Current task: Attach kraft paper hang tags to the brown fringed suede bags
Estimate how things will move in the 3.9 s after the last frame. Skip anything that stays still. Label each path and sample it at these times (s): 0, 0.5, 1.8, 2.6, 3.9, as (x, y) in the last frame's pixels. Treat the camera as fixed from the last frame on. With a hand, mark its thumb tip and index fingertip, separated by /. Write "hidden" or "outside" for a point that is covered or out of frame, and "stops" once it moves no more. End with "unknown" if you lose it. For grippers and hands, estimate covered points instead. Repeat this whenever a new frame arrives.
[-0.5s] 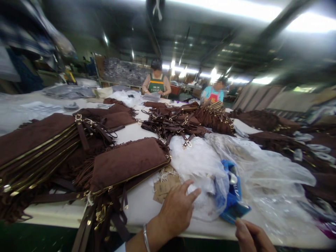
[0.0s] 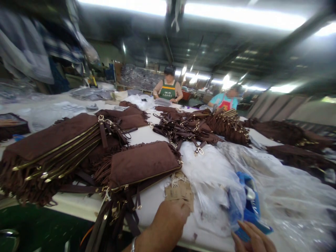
bunch of kraft paper hang tags: (179, 190) (177, 190) (174, 191) (170, 191) hidden
left hand: (186, 217)/(189, 217) (139, 184)/(146, 183) (141, 181)/(140, 170) (141, 156)/(139, 159) (122, 172)/(132, 162)

